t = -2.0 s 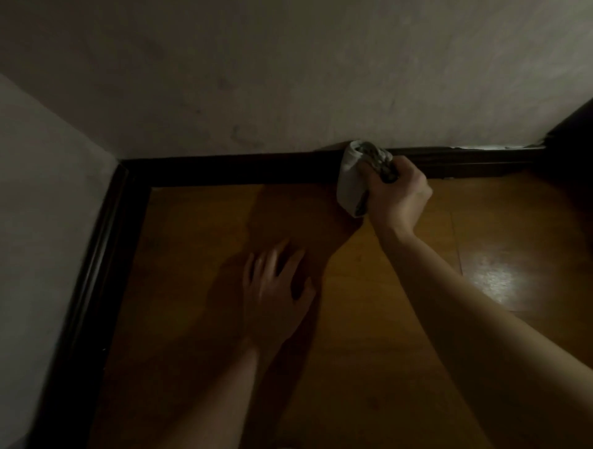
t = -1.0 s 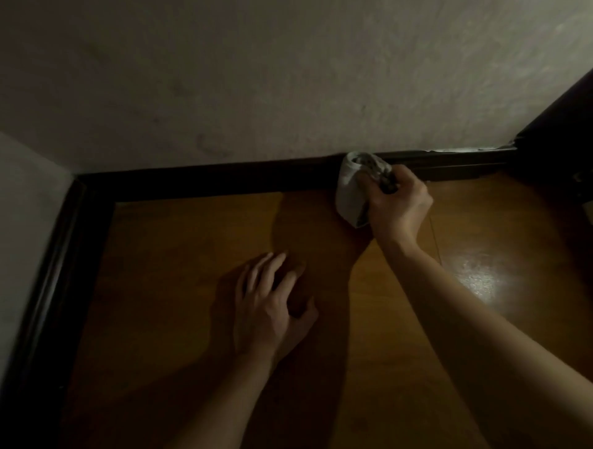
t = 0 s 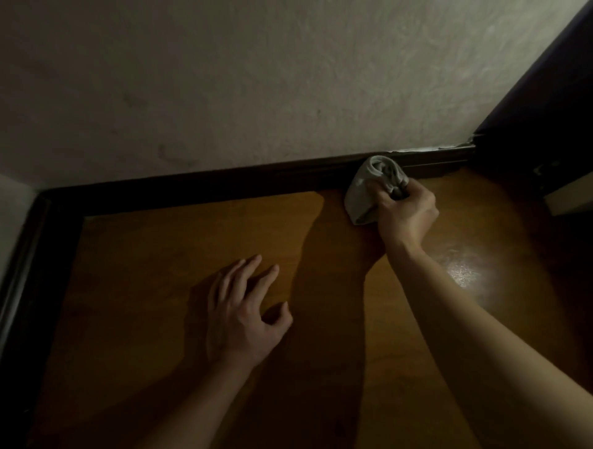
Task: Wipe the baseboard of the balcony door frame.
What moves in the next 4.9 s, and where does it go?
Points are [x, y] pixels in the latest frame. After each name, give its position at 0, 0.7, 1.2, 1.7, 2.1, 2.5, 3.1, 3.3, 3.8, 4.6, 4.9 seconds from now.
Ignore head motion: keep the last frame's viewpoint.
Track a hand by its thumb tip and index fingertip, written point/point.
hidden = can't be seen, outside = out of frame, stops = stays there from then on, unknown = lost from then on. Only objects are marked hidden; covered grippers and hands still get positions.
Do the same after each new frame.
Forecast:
grey cleaning cloth: [370, 188] [309, 193] [316, 190] [380, 178] [379, 180] [382, 181] [424, 178] [402, 184] [363, 187] [341, 190] [413, 181]
left hand: [284, 304]/[273, 272] [284, 306]/[274, 273] [291, 297]/[281, 270] [345, 298]/[328, 270] [346, 297]/[328, 265] [345, 297]/[327, 269] [343, 296]/[334, 260] stops
right hand: [375, 178]/[382, 177] [314, 186]/[320, 191] [323, 182]/[330, 184] [387, 167]/[394, 172] [385, 167]/[391, 172] [388, 170]/[393, 173] [433, 167]/[440, 170] [408, 176]/[418, 182] [368, 180]/[376, 185] [354, 171]/[357, 177] [424, 161]/[435, 168]

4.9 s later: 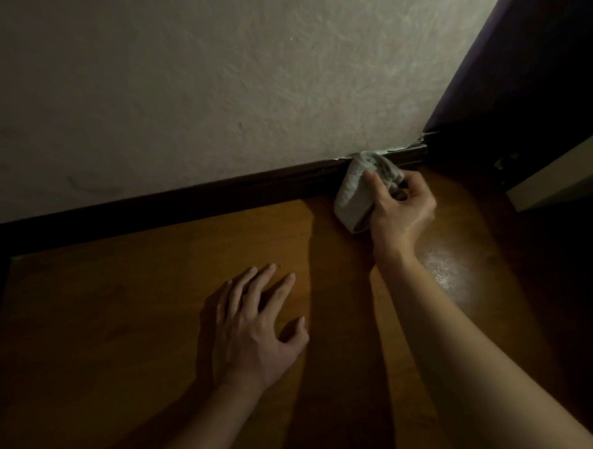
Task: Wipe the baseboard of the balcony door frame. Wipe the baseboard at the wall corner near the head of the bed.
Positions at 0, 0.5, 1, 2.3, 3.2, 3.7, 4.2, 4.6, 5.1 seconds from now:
grey cleaning cloth: [361, 190] [397, 182] [419, 181] [396, 185] [321, 182] hidden hidden hidden hidden
left hand: [300, 321]/[290, 281] [300, 320]/[289, 279] [300, 320]/[289, 280] [301, 320]/[288, 279] [274, 304]/[260, 258] unknown
right hand: [370, 167]/[383, 173] [410, 158]/[421, 164] [430, 164]/[437, 165] [406, 175]/[416, 170] [333, 165]/[334, 168] unknown

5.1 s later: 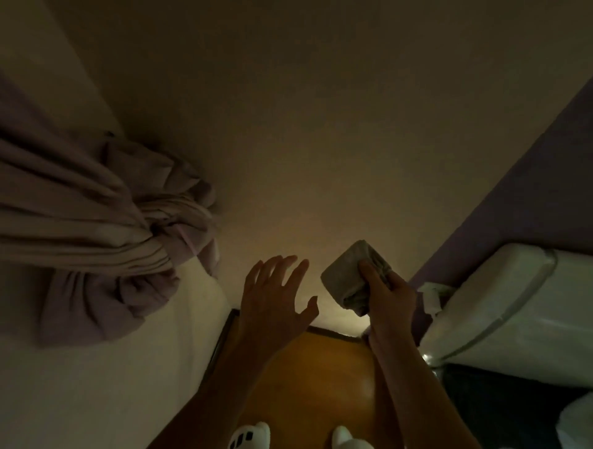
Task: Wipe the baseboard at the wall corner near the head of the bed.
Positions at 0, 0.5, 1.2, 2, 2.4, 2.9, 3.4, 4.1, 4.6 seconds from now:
grey cleaning cloth: [353, 277] [287, 319] outside hidden hidden hidden hidden hidden hidden
left hand: [313, 296]/[300, 263] [265, 369]/[230, 345] outside unknown
right hand: [364, 264]/[364, 268] [288, 303]/[289, 301] outside unknown

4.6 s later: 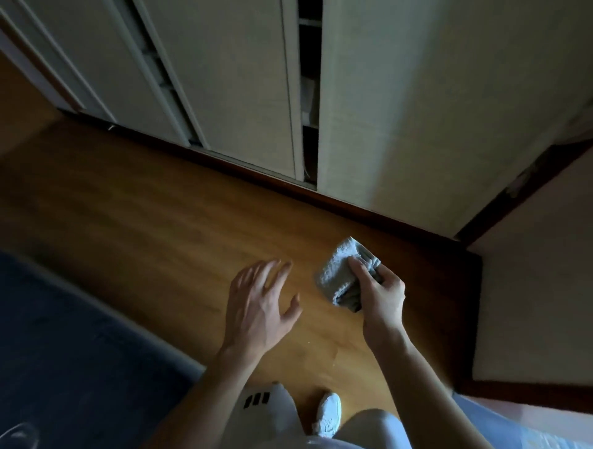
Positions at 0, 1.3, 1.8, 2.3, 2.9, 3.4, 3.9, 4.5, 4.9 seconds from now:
grey cleaning cloth: [346, 273] [123, 131] [74, 84] [26, 71] outside outside outside outside outside
left hand: [296, 297]/[285, 268] [103, 157]/[90, 148] [59, 107]/[45, 103] [22, 100]/[7, 99] outside outside outside outside outside
right hand: [350, 261]/[351, 268] [121, 123]/[126, 123] [67, 74]/[74, 80] [15, 59]/[27, 70] outside outside outside outside outside

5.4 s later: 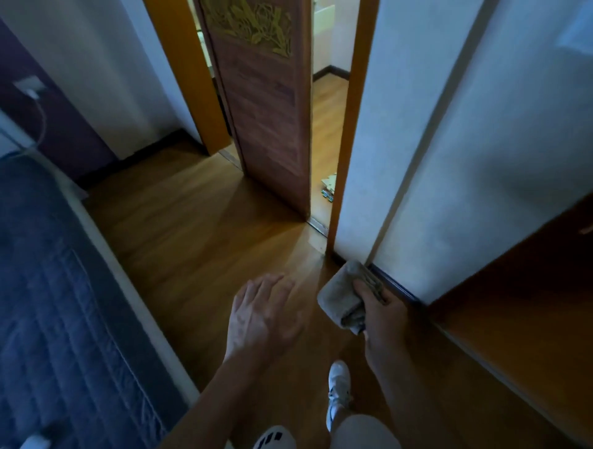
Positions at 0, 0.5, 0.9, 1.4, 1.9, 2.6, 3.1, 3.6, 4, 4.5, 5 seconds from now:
grey cleaning cloth: [348, 296] [297, 207] [228, 170] [150, 124] [127, 102] [102, 63] [66, 50] [73, 39] [90, 33] [112, 67] [160, 130]
left hand: [300, 314]/[289, 282] [266, 229]/[249, 210] [198, 190]/[185, 178] [119, 139]/[109, 133] [104, 115]/[90, 106] [82, 71]/[75, 70] [42, 55]/[38, 54] [51, 44]/[51, 44] [65, 39]/[65, 38] [93, 70]/[96, 70] [148, 129]/[150, 127]
right hand: [352, 281]/[359, 278] [296, 195]/[299, 193] [227, 160]/[228, 158] [148, 115]/[151, 117] [123, 95]/[126, 97] [100, 58]/[101, 58] [63, 45]/[67, 47] [74, 34]/[76, 36] [91, 28]/[94, 30] [112, 63]/[115, 65] [160, 129]/[161, 128]

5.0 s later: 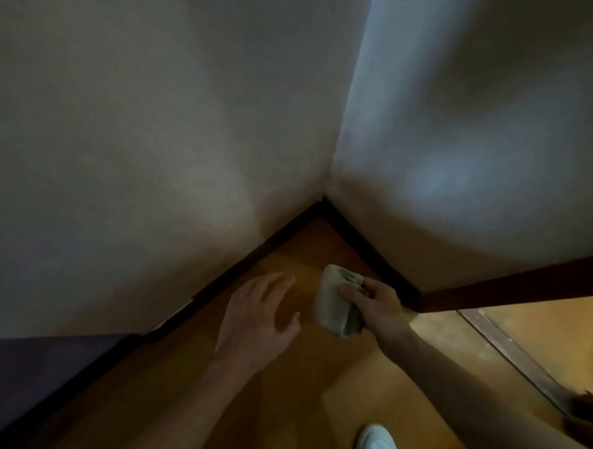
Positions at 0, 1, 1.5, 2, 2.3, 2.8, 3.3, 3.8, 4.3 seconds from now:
grey cleaning cloth: [338, 300] [315, 298] [308, 296] [310, 299] [309, 306] [309, 307] [315, 264] [318, 253] [319, 252]
left hand: [299, 313]/[292, 276] [311, 309]/[307, 303] [282, 297]/[274, 281] [297, 301]/[298, 288] [304, 336]/[304, 326] [305, 332]/[308, 298] [316, 290]/[306, 259] [314, 279]/[308, 260] [317, 279]/[312, 255]
right hand: [339, 290]/[342, 288] [327, 290]/[328, 284] [329, 300]/[332, 281] [327, 301]/[326, 289] [337, 323]/[332, 314] [310, 329]/[312, 297] [321, 289]/[325, 272] [328, 274]/[331, 255] [324, 281]/[328, 259]

